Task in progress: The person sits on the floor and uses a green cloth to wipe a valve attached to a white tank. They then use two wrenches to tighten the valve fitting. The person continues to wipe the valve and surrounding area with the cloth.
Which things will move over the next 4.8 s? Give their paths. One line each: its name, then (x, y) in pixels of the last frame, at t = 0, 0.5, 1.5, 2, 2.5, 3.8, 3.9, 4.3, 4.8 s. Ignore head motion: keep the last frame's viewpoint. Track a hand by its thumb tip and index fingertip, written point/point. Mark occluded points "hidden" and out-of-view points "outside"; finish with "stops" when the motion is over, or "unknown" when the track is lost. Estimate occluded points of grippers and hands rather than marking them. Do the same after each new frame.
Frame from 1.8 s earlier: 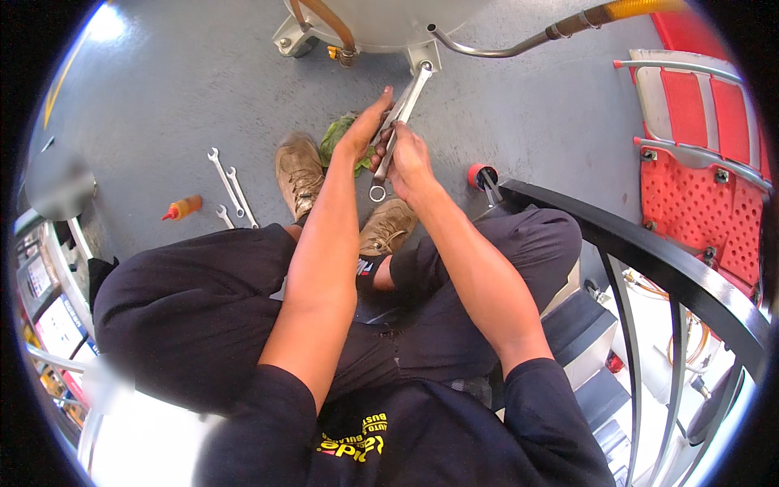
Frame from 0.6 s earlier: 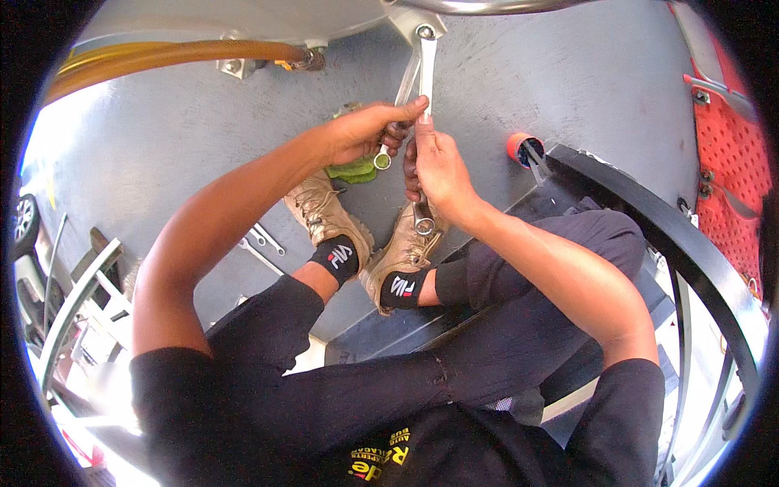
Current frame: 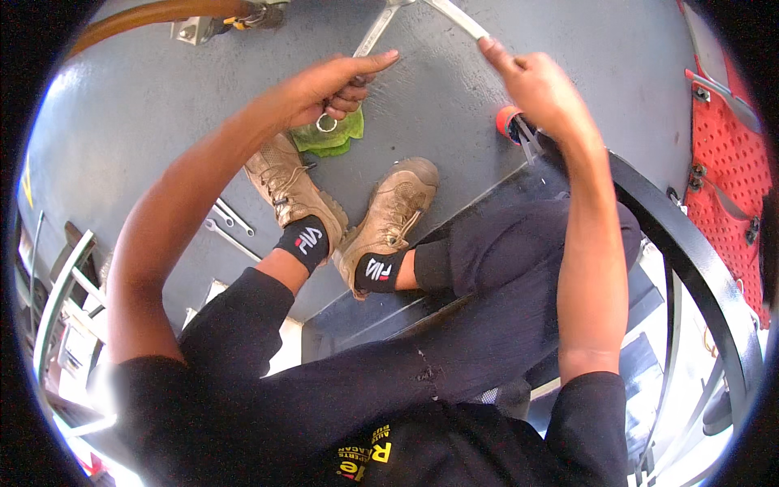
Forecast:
long offset ring wrench: (517, 63) (508, 18) (480, 57) (483, 55) (412, 77) (480, 49) (523, 22) (485, 52) (427, 80)
large combination wrench: (360, 58) (370, 40) (382, 30) stops
left hand: (398, 57)/(355, 82) (369, 24)/(371, 63) (386, 26)/(386, 60) stops
right hand: (479, 48)/(504, 86) (485, 7)/(498, 30) (469, 32)/(474, 68) (472, 24)/(475, 66) (416, 42)/(401, 71) (465, 21)/(469, 51) (487, 8)/(493, 27) (465, 16)/(464, 51) (424, 31)/(409, 61)

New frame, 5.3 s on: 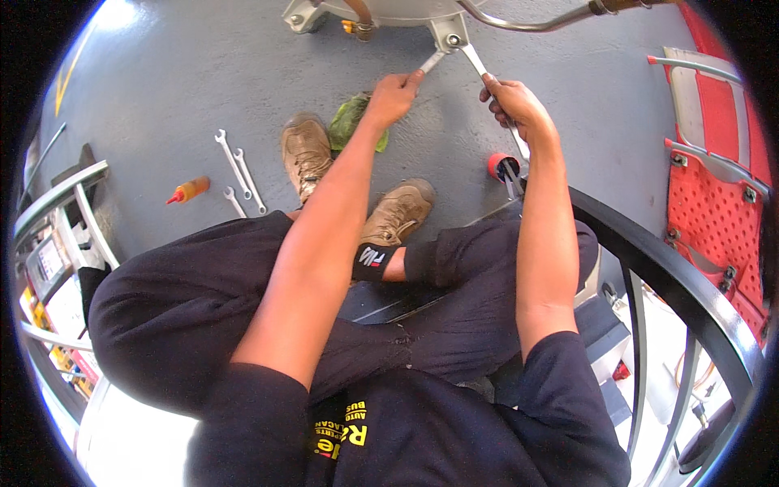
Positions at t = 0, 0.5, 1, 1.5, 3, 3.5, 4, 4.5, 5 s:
long offset ring wrench: (498, 97) (521, 77) (467, 115) (432, 110) (463, 114) (508, 89) (453, 114) (478, 109) (510, 84)
large combination wrench: (416, 77) (416, 76) (417, 75) (417, 74) (432, 65) hidden hidden hidden hidden
left hand: (421, 71)/(409, 96) (424, 70)/(411, 96) (422, 71)/(411, 95) (420, 72)/(410, 95) (436, 54)/(436, 75) (443, 51)/(432, 51) (441, 39)/(437, 40) stops
right hand: (481, 75)/(479, 100) (501, 65)/(503, 66) (463, 73)/(456, 91) (445, 74)/(432, 87) (459, 80)/(452, 97) (493, 62)/(492, 83) (457, 69)/(444, 85) (468, 75)/(462, 95) (488, 57)/(493, 80)

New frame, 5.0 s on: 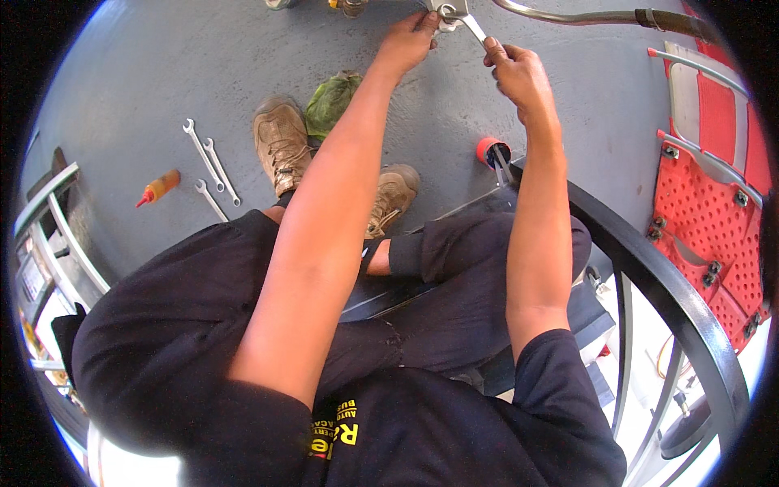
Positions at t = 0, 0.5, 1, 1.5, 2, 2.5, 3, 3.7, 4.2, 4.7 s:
long offset ring wrench: (509, 68) (432, 97) (478, 92) (518, 62) (435, 97) (415, 87) (536, 37) (478, 101) (443, 98) (498, 81)
right hand: (487, 39)/(490, 63) (451, 44)/(434, 66) (465, 46)/(459, 73) (496, 39)/(494, 49) (449, 46)/(433, 61) (447, 45)/(423, 55) (508, 31)/(515, 39) (478, 46)/(464, 67) (456, 47)/(444, 66) (485, 41)/(482, 67)

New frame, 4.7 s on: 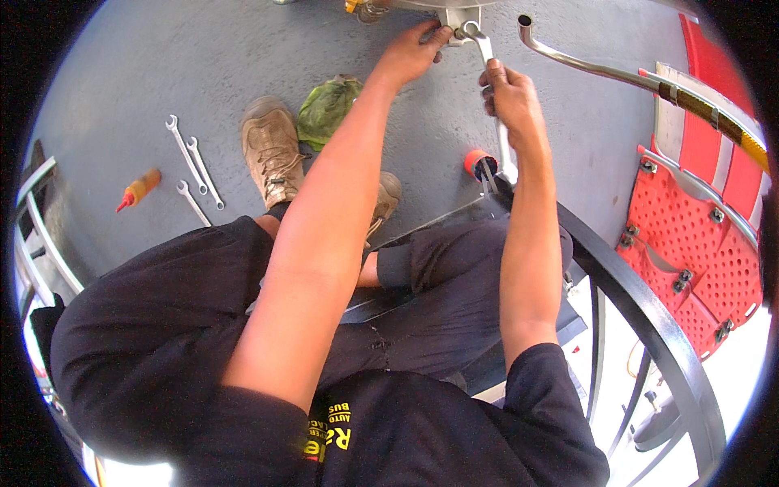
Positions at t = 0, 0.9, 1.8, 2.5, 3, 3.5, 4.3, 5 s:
long offset ring wrench: (498, 101) (498, 98) (529, 80) (422, 105) (480, 106) (497, 100) (515, 79) (531, 97)
right hand: (491, 61)/(483, 85) (488, 58)/(481, 81) (503, 53)/(501, 64) (463, 56)/(434, 66) (476, 61)/(469, 82) (487, 50)/(479, 76) (485, 53)/(486, 68) (509, 68)/(507, 73)

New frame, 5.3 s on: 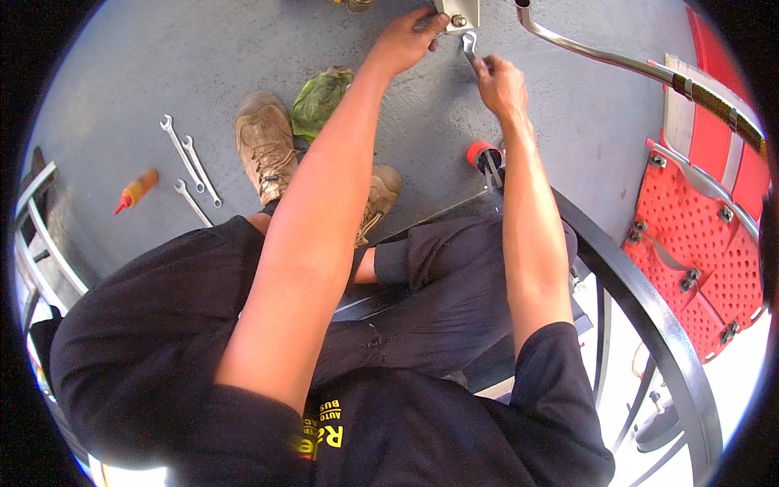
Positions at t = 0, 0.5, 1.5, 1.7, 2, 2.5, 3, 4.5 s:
left hand: (443, 17)/(439, 22) (442, 16)/(436, 20) (444, 18)/(442, 24) (442, 17)/(441, 23) (444, 18)/(442, 22) (446, 19)/(441, 20) (433, 38)/(433, 23) unknown
right hand: (479, 56)/(484, 60) (459, 22)/(469, 16) (464, 24)/(470, 13) (466, 22)/(466, 12) (464, 22)/(467, 14) (464, 27)/(473, 17) (468, 67)/(479, 59) (453, 136)/(456, 127)

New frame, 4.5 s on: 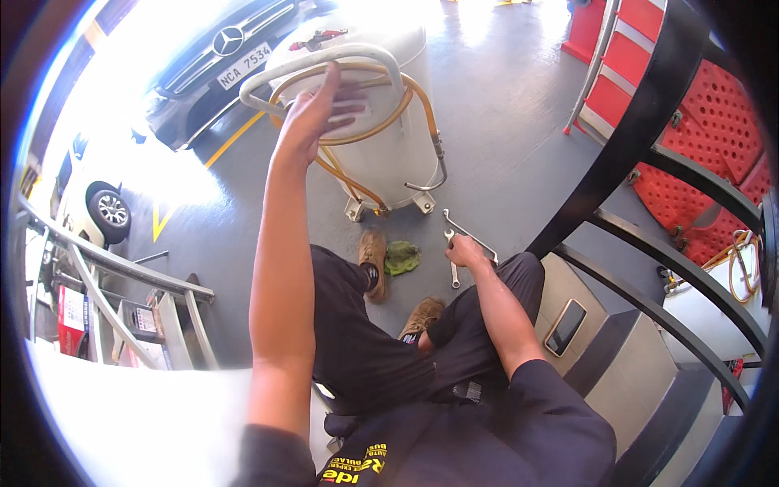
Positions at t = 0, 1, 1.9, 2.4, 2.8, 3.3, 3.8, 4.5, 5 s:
large combination wrench: (453, 258) (448, 222) stops
white wheeled tank with hoses: (363, 119) hidden hidden hidden hidden (397, 121) (393, 69) (378, 114) (376, 119)
caster wheel with threaded stem: hidden hidden (420, 234) (428, 236) (431, 242) (437, 242) (429, 239) (421, 237) (420, 238)
right hand: (448, 253)/(451, 250) (415, 217)/(431, 203) (410, 237)/(423, 226) (421, 238)/(432, 228) (427, 249)/(435, 242) (430, 252)/(441, 243) (424, 247)/(434, 240) (416, 246)/(427, 239) (416, 247)/(426, 238)

